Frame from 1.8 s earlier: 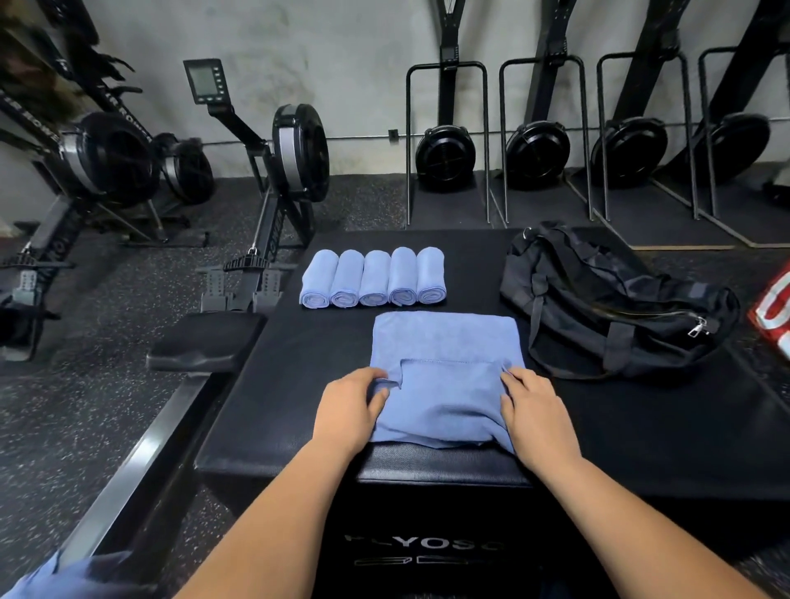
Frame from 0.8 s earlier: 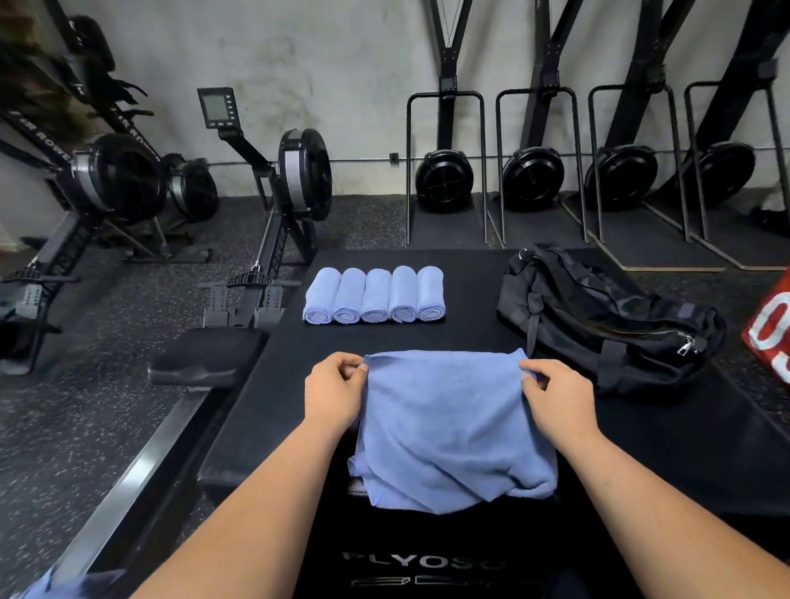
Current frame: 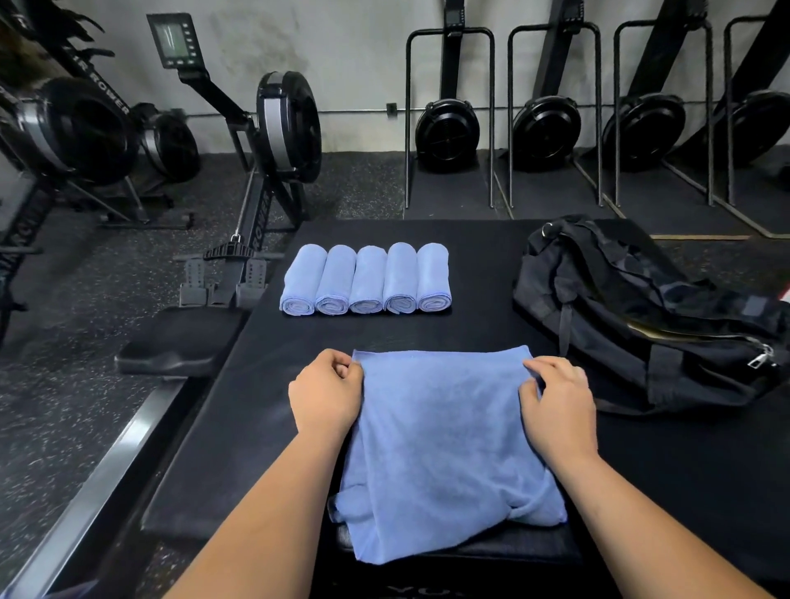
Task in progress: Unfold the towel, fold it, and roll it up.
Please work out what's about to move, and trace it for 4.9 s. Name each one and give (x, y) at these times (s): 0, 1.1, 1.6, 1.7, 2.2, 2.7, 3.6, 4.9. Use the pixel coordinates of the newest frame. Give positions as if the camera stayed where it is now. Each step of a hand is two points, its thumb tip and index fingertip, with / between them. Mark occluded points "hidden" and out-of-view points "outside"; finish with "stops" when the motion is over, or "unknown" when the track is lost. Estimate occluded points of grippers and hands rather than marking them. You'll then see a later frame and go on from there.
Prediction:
light blue towel: (442, 447) (444, 449) (447, 445) (449, 446) (459, 415) (481, 353) (495, 331) (451, 496)
left hand: (350, 364)/(350, 370) (354, 361)/(353, 359) (359, 364)/(366, 368) (356, 360)/(360, 367) (331, 317)/(325, 313) (279, 177)/(278, 177) (258, 196)/(245, 188) (316, 380)/(312, 386)
right hand: (534, 386)/(528, 368) (533, 360)/(536, 354) (531, 364)/(528, 369) (539, 358)/(534, 361) (595, 310)/(596, 293) (735, 203)/(748, 180) (749, 145)/(754, 129) (585, 370)/(583, 372)

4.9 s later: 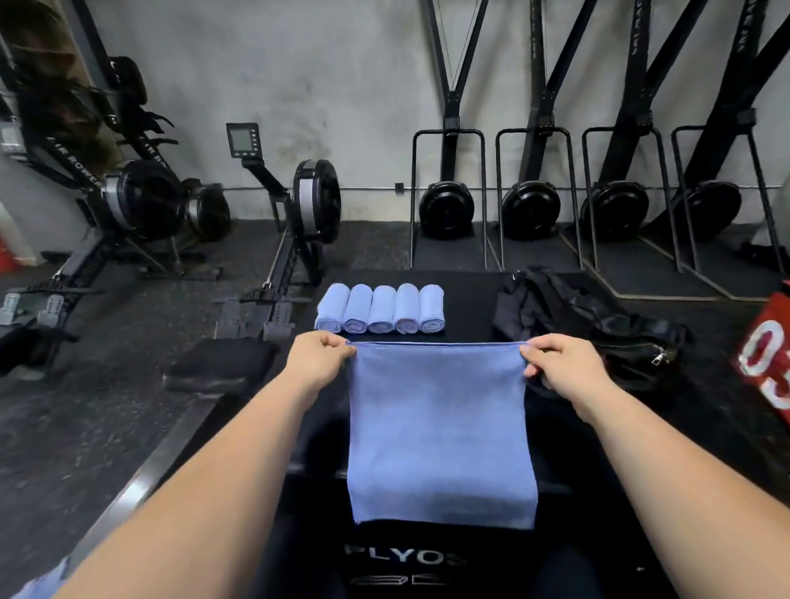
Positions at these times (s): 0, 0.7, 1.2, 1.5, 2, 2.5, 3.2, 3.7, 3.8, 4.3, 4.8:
light blue towel: (439, 432) (432, 423) (434, 409) (433, 407) (434, 407) (436, 410) (435, 404) (435, 397) (435, 396) (436, 398) (439, 433)
left hand: (352, 355)/(350, 357) (418, 398)/(397, 371) (422, 382)/(402, 357) (406, 391)/(409, 385) (404, 436)/(392, 398) (377, 458)/(385, 420) (375, 457)/(386, 434) (362, 429)/(370, 429) (359, 421)/(364, 427) (358, 440)/(358, 439) (351, 454)/(341, 470)
right hand: (525, 350)/(524, 352) (444, 394)/(463, 373) (443, 378)/(460, 356) (440, 387)/(450, 381) (463, 431)/(466, 401) (493, 462)/(487, 427) (490, 471)/(497, 451) (503, 462)/(511, 455) (510, 446)/(518, 440) (520, 427)/(522, 423) (527, 454)/(538, 474)

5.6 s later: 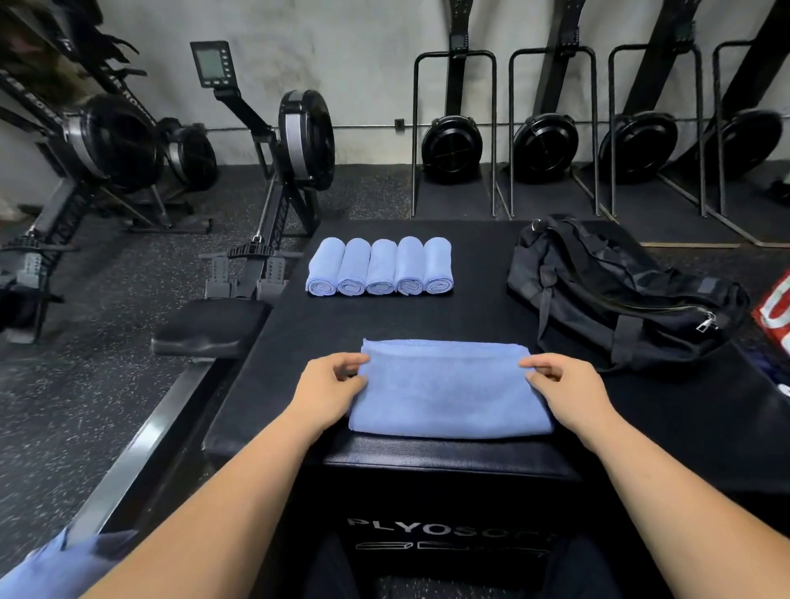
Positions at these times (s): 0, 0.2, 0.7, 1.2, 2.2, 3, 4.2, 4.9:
light blue towel: (448, 389) (447, 380) (447, 382) (448, 386) (447, 383) (456, 362) (451, 375) (456, 376)
left hand: (361, 378)/(367, 361) (369, 376)/(366, 344) (372, 374)/(360, 336) (359, 406)/(365, 374) (436, 388)/(418, 349) (428, 381)/(415, 354) (439, 402)/(437, 377) (427, 422)/(422, 407)
right hand: (531, 378)/(521, 366) (527, 371)/(522, 348) (523, 368)/(525, 340) (544, 417)/(531, 396) (470, 383)/(478, 348) (432, 369)/(439, 338) (461, 388)/(462, 366) (497, 452)/(498, 426)

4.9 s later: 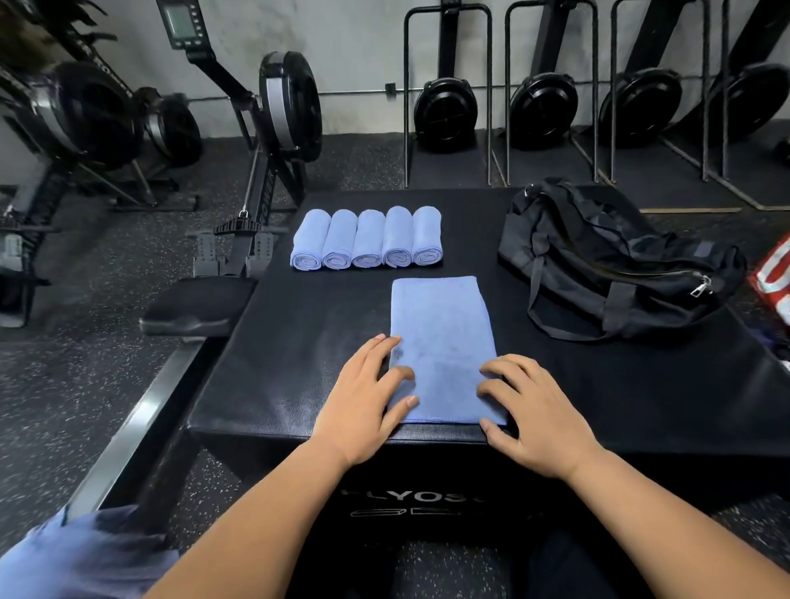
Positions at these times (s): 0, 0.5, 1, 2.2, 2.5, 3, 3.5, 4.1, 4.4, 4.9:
left hand: (413, 395)/(408, 380) (421, 419)/(409, 393) (400, 383)/(397, 383) (406, 400)/(400, 381) (397, 391)/(399, 375) (394, 375)/(391, 384) (395, 374)/(398, 366) (395, 372)/(393, 369) (397, 370)/(388, 381) (393, 370)/(396, 359)
right hand: (485, 422)/(486, 396) (486, 396)/(490, 386) (480, 409)/(492, 388) (494, 404)/(494, 382) (499, 391)/(496, 375) (497, 376)/(502, 382) (502, 375)/(501, 367) (497, 374)/(499, 368) (495, 375)/(504, 381) (502, 374)/(500, 364)

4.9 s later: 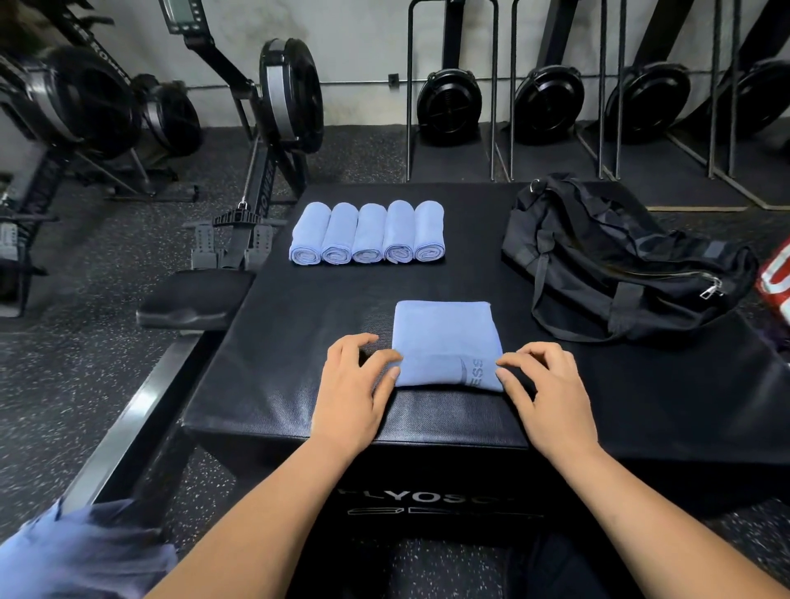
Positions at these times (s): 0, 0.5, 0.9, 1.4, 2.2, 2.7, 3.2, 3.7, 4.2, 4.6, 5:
light blue towel: (446, 350) (446, 348) (446, 362) (446, 356) (446, 364) (450, 358) (444, 357) (461, 342) (474, 292) (474, 258) (468, 233)
left hand: (393, 369)/(396, 358) (396, 370)/(394, 354) (397, 366)/(389, 365) (399, 373)/(392, 348) (395, 358)/(390, 364) (402, 334)/(402, 331) (440, 383)/(423, 338) (435, 378)/(443, 343) (448, 336)/(459, 301) (448, 298)/(451, 271) (442, 276)/(427, 244)
right hand: (504, 376)/(503, 365) (496, 377)/(499, 361) (497, 374)/(504, 373) (494, 381)/(501, 355) (495, 361)/(503, 372) (497, 349)/(485, 348) (482, 379)/(470, 346) (457, 385)/(461, 343) (474, 333)/(472, 301) (474, 291)/(474, 265) (469, 262)/(468, 237)

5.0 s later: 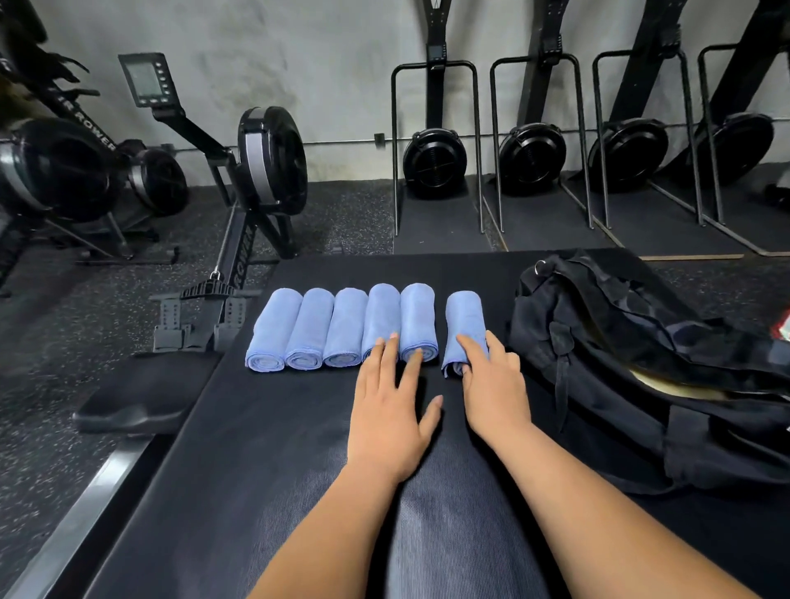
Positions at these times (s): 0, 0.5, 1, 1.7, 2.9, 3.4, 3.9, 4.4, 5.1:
light blue towel: (465, 330) (451, 316) (453, 321) (453, 321) hidden hidden hidden hidden hidden
left hand: (436, 396)/(416, 351) (440, 397)/(415, 351) (423, 398)/(398, 345) outside/(89, 480) outside outside outside outside outside
right hand: (469, 367)/(466, 334) (446, 363)/(450, 323) (441, 364)/(451, 329) (159, 521)/(217, 420) outside outside outside outside outside

